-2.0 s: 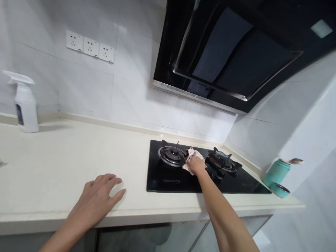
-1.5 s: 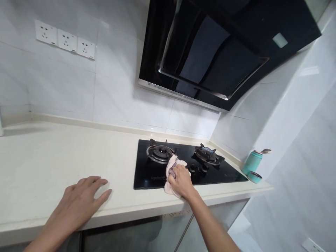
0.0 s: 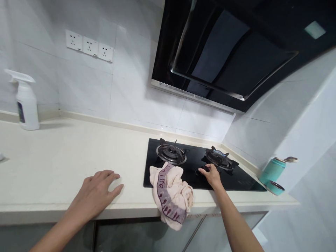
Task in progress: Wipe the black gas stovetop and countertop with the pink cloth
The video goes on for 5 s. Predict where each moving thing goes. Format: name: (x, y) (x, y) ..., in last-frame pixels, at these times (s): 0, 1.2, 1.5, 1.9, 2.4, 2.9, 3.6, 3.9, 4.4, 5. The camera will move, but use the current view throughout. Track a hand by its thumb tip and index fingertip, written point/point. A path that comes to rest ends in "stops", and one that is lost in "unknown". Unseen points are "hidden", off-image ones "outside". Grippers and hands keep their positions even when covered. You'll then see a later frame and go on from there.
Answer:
pink cloth with purple band: (171, 193) (171, 193) (171, 193) (171, 193) (171, 193) (171, 193) (170, 193) (161, 195) (227, 195) (227, 199)
left hand: (120, 185)/(119, 179) (121, 184)/(119, 178) (120, 185)/(119, 178) (121, 185)/(119, 178) (121, 185)/(119, 178) (121, 185)/(119, 178) (121, 184)/(119, 178) (133, 175)/(132, 170) (159, 192)/(157, 179) (159, 187)/(159, 179)
right hand: (200, 169)/(205, 167) (219, 169)/(220, 165) (217, 172)/(217, 166) unknown

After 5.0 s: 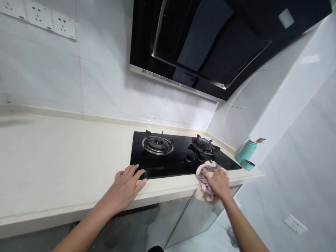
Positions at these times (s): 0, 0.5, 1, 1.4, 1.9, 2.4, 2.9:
pink cloth with purple band: (209, 181) (141, 207) (171, 171) (124, 188) (103, 196) (132, 192) (197, 182)
left hand: (144, 180)/(145, 172) (130, 169)/(133, 166) (100, 183)/(103, 172) (97, 178)/(99, 165) (108, 206)/(108, 180) (138, 209)/(145, 195) (208, 197)/(209, 181)
right hand: (205, 171)/(211, 172) (143, 194)/(146, 191) (165, 163)/(170, 157) (109, 193)/(117, 177) (165, 170)/(162, 169) (214, 166)/(214, 168) (212, 168)/(214, 170)

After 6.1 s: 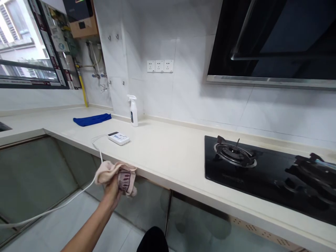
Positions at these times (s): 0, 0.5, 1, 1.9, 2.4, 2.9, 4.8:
pink cloth with purple band: (118, 176) (133, 181) (220, 218) (188, 211) (171, 208) hidden outside
left hand: (119, 167)/(122, 171) (135, 165)/(138, 166) (210, 193)/(233, 203) unknown

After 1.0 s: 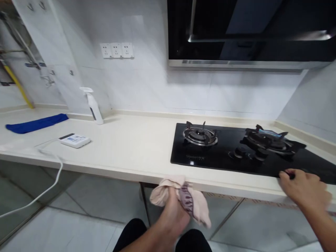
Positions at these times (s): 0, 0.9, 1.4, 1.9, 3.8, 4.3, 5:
pink cloth with purple band: (181, 198) (153, 201) (136, 202) hidden (283, 181) (235, 176) (325, 198)
right hand: (281, 176)/(286, 173) (282, 171)/(286, 172) (283, 172)/(285, 173) (241, 202)/(236, 199) (282, 183)/(288, 178) (245, 191)/(245, 179) (326, 194)/(334, 196)

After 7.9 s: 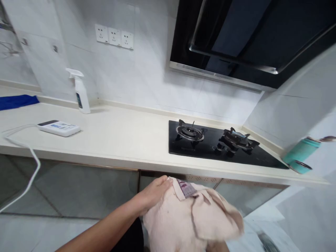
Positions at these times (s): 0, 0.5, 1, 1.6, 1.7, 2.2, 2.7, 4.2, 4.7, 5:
pink cloth with purple band: (186, 213) (175, 207) (178, 184) (174, 160) (180, 158) (139, 157) (97, 152) (100, 151) (184, 167) (161, 164)
left hand: (176, 179)/(172, 188) (164, 186)/(161, 187) (164, 155)/(159, 160) (203, 174)/(196, 153) (207, 175)/(200, 155) (156, 171)/(156, 150) (109, 142)/(113, 139) (118, 149)/(118, 147) (196, 184)/(200, 166) (165, 180)/(170, 162)

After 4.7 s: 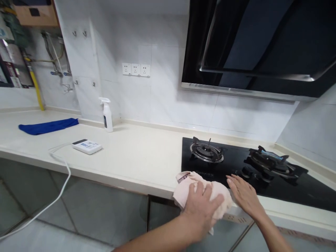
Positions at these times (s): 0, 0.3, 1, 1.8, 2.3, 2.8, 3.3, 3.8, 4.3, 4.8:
pink cloth with purple band: (201, 196) (174, 189) (124, 179) (205, 197) (195, 185) (209, 183) (219, 183) (182, 187) (312, 215) (239, 199)
left hand: (218, 222)/(221, 197) (178, 209)/(184, 188) (126, 189)/(132, 173) (211, 223)/(217, 194) (160, 171)/(159, 165) (159, 171)/(158, 165) (162, 172)/(160, 166) (156, 169)/(158, 165) (158, 170)/(158, 165) (160, 170)/(159, 164)
right hand: (229, 183)/(225, 178) (228, 184)/(226, 178) (228, 182)/(225, 177) (219, 187)/(213, 180) (191, 163)/(192, 162) (205, 170)/(204, 165) (206, 169)/(212, 164) (172, 195)/(178, 182) (304, 199)/(312, 202) (233, 193)/(238, 192)

